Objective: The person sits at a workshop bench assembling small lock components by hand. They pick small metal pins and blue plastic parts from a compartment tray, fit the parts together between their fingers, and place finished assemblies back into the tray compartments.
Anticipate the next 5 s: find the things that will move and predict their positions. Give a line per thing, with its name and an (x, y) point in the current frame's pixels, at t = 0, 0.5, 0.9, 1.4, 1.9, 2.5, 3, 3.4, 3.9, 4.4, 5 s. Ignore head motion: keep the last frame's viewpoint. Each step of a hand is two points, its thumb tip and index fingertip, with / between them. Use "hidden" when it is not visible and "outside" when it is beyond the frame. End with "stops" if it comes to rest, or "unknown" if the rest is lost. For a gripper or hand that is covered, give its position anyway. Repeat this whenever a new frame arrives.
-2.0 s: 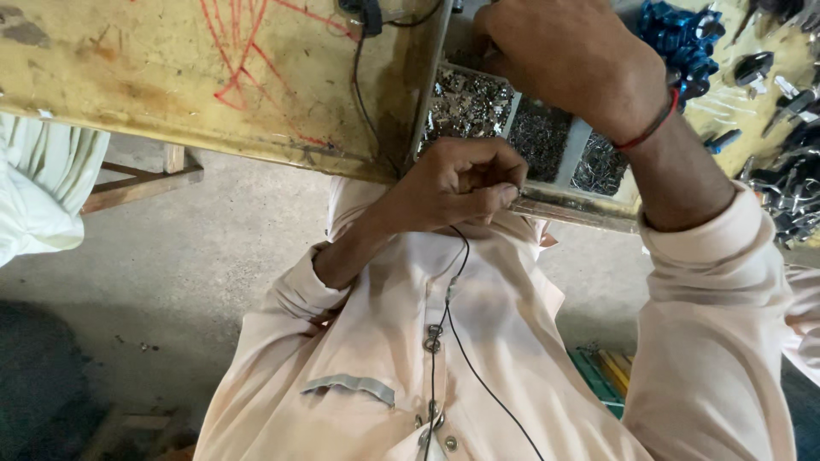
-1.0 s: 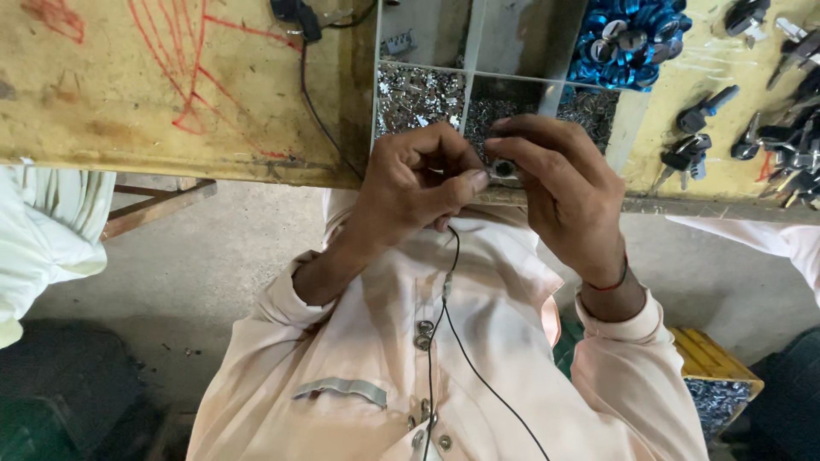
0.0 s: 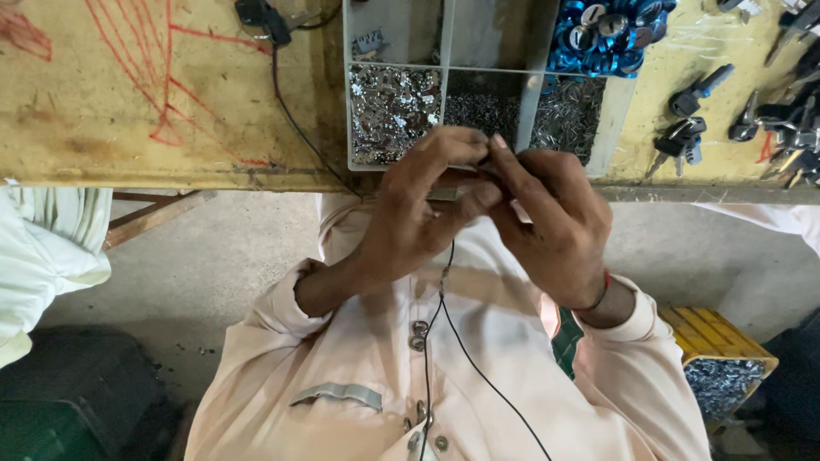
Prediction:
metal lock cylinder: (487, 165) (509, 201) (496, 185) (495, 181) (498, 198) (514, 194) (505, 163) (516, 176) (502, 172) (498, 173) (537, 199)
blue lock cap: hidden hidden (589, 138) (546, 179) (505, 198) (522, 195) (514, 165) (527, 177) (513, 173) (507, 177) (542, 199)
bunch of black-headed keys: (682, 128) (682, 128) (682, 128) (682, 128) (682, 128) (682, 128) (701, 120) (670, 115) (666, 116) (742, 115) (621, 206)
left hand: (484, 186)/(474, 166) (499, 208)/(507, 195) (482, 204)/(493, 189) (480, 210)/(487, 197) (497, 217)/(517, 196) (518, 205)/(530, 175) (500, 168)/(520, 148) (511, 186)/(528, 158) (500, 183)/(515, 158) (493, 180)/(511, 157) (534, 213)/(544, 177)
right hand: (493, 181)/(488, 142) (553, 90)/(565, 96) (596, 129)/(593, 121) (555, 182)/(552, 167) (519, 196)/(522, 165) (606, 191)/(608, 164) (686, 145)/(695, 116) outside/(806, 117) (651, 145)/(663, 134) (815, 121)/(796, 107) (606, 185)/(621, 153)

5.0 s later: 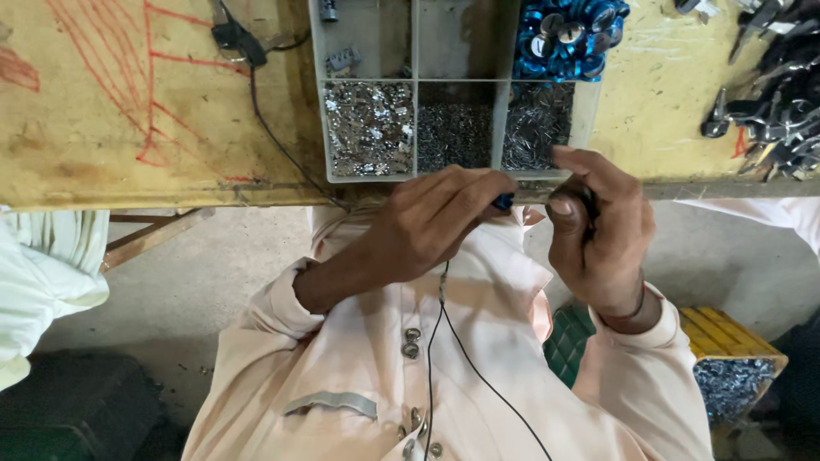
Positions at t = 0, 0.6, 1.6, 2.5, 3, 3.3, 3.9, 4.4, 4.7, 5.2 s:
metal lock cylinder: (500, 201) (727, 93) (642, 77) stops
blue lock cap: (505, 201) (740, 96) (648, 88) stops
bunch of black-headed keys: (583, 205) (706, 129) (618, 134) stops
tiny metal shutter piece: hidden hidden (387, 165) (398, 154) (428, 156) (456, 162) (460, 185) (452, 184) (448, 187) (439, 186)
left hand: (501, 215)/(504, 179) (427, 173)/(421, 142) (386, 160)/(382, 146) (393, 160)/(390, 147) (418, 165)/(418, 147) (443, 169)/(445, 150) (445, 190)/(449, 173) (438, 192)/(440, 176) (431, 195)/(436, 177) (425, 192)/(421, 173)
right hand: (568, 185)/(578, 154) (666, 133)/(678, 101) (433, 152)/(441, 140) (428, 152)/(438, 142) (464, 140)/(467, 133) (468, 163)/(472, 158) (468, 187)/(468, 172) (463, 190)/(459, 172) (455, 189)/(456, 174) (452, 185)/(459, 174)

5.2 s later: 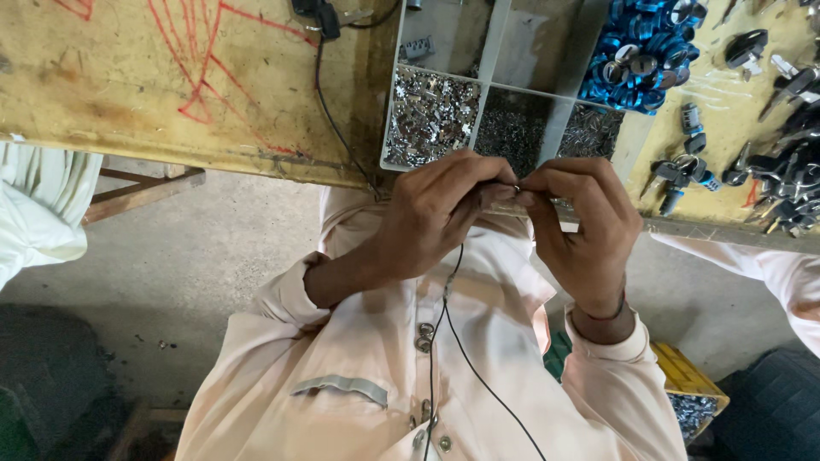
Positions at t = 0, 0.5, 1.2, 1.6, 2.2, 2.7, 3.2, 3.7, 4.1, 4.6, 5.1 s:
metal lock cylinder: hidden hidden hidden hidden hidden hidden hidden (421, 36) (517, 167) (518, 187) (513, 184)
tiny metal shutter piece: (516, 188) (528, 190) (522, 183) (532, 183) (531, 194) (530, 197) (491, 192) (485, 193) (477, 196) (505, 190) (503, 185)
left hand: (501, 192)/(506, 173) (518, 198)/(518, 184) (516, 188)/(516, 175) (525, 191)/(525, 178) (519, 195)/(526, 188) (517, 202)/(522, 192) (484, 198)/(491, 191) (475, 194)/(480, 189) (473, 191)/(481, 185) (498, 196)/(489, 189) (497, 188)/(483, 184)
right hand: (524, 190)/(540, 180) (554, 190)/(560, 171) (594, 157)/(607, 150) (582, 180)/(589, 181) (536, 201)/(546, 201) (537, 199)/(550, 195) (517, 150)/(527, 142) (441, 50)/(427, 28) (501, 183)/(506, 141) (516, 185)/(534, 169) (525, 176)/(518, 159)

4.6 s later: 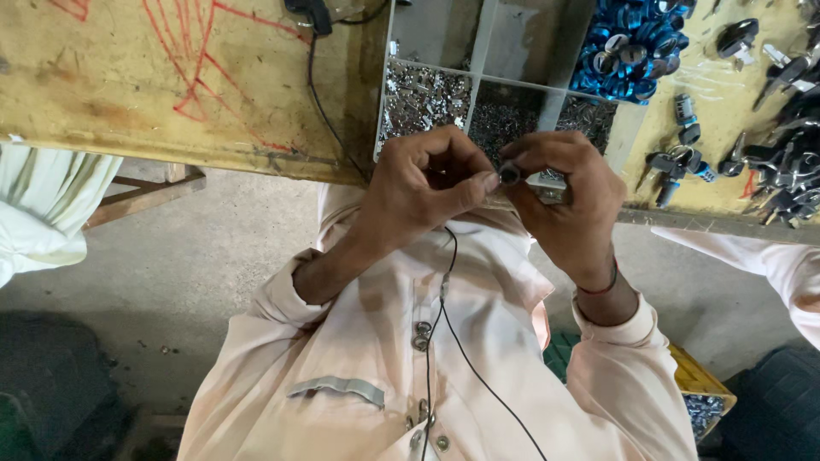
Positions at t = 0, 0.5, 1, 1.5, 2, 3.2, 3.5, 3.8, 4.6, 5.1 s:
metal lock cylinder: (684, 109) (684, 109) (684, 109) (684, 109) (684, 109) (684, 109) (684, 109) (709, 137) hidden hidden
metal lock cylinder: (509, 174) (504, 172) (512, 157) (517, 167) (532, 185) (531, 158) (523, 165) (522, 177) (544, 212) (541, 213)
blue lock cap: (688, 120) (688, 120) (688, 120) (688, 120) (688, 120) (688, 120) (688, 120) (716, 144) hidden hidden
blue lock cap: hidden hidden hidden hidden (545, 187) (540, 160) (534, 166) (533, 178) (550, 212) (548, 213)
bunch of black-headed keys: (675, 160) (675, 160) (675, 160) (675, 160) (675, 160) (675, 160) (685, 157) (724, 162) (620, 230) (609, 234)
left hand: (489, 184)/(481, 178) (488, 176)/(475, 173) (504, 178)/(499, 155) (510, 174)/(515, 159) (517, 203)/(521, 191) (530, 167)/(549, 142) (523, 174)/(541, 148) (520, 185)/(538, 161) (533, 225)/(558, 189) (536, 232)/(553, 194)
right hand: (507, 173)/(523, 155) (516, 164)/(507, 146) (521, 171)/(520, 149) (634, 72)/(644, 66) (560, 191)/(547, 174) (705, 185)/(700, 158) (666, 168)/(684, 145) (723, 169)/(746, 169) (609, 212)/(619, 195) (597, 213)/(612, 194)

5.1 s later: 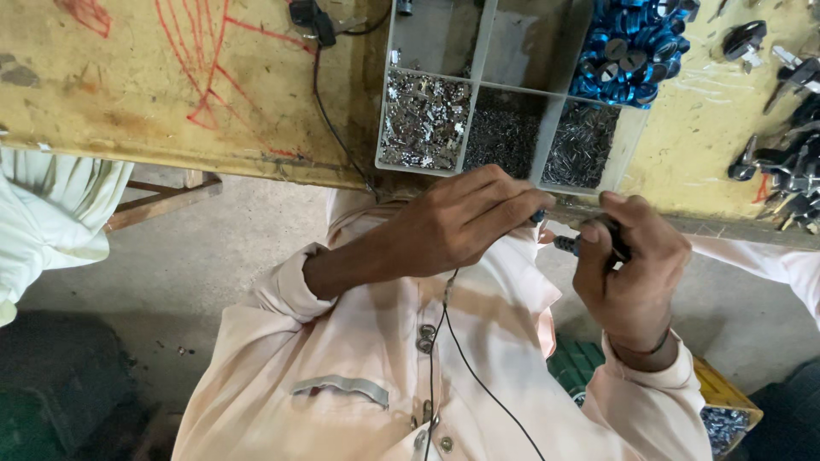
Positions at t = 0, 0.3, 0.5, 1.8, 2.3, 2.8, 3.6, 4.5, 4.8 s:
metal lock cylinder: (534, 216) (542, 235) (574, 196) hidden hidden hidden hidden hidden hidden
blue lock cap: (541, 216) (548, 235) (587, 195) hidden hidden hidden hidden hidden hidden
bunch of black-headed keys: (606, 238) (566, 240) (606, 213) hidden hidden hidden hidden hidden hidden
tiny metal shutter piece: hidden hidden hidden hidden hidden (444, 152) (470, 149) (512, 165) (508, 161)
left hand: (530, 235)/(545, 198) (534, 240)/(548, 217) (522, 199)/(541, 145) (453, 154)/(462, 127) (431, 140)/(417, 139) (439, 151)/(437, 135) (462, 154)/(461, 138) (495, 171)/(507, 154) (497, 168)/(503, 145)
right hand: (593, 216)/(607, 198) (564, 223)/(563, 191) (614, 209)/(630, 148) (694, 78)/(708, 34) (498, 160)/(510, 147) (496, 152)/(504, 139) (490, 164)/(497, 152) (523, 171)/(518, 167) (518, 164)/(527, 159)

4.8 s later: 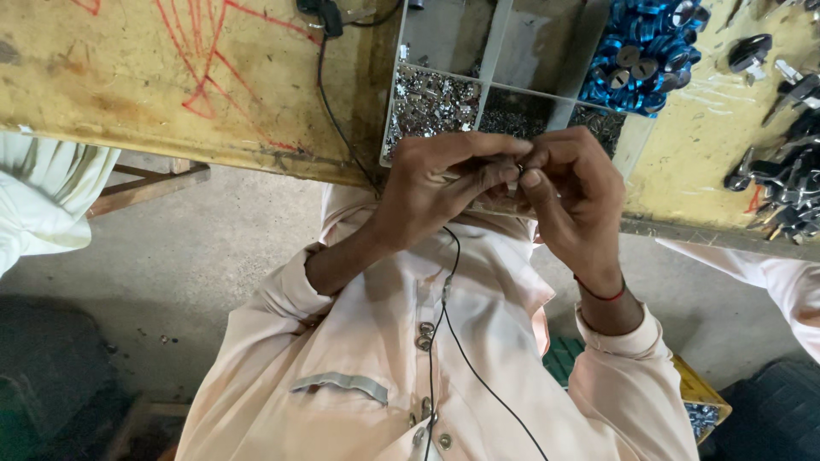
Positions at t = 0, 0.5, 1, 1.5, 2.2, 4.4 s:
tiny metal shutter piece: (520, 168) (519, 162) (522, 170) (535, 171) (522, 185) hidden
left hand: (510, 175)/(518, 151) (512, 168)/(512, 155) (513, 174)/(514, 161) (522, 175)/(527, 163) (512, 187)/(521, 178) (496, 173)/(507, 166)
right hand: (529, 170)/(538, 166) (583, 167)/(592, 163) (585, 160)/(599, 155) (559, 172)/(568, 167) (538, 182)/(541, 175) unknown

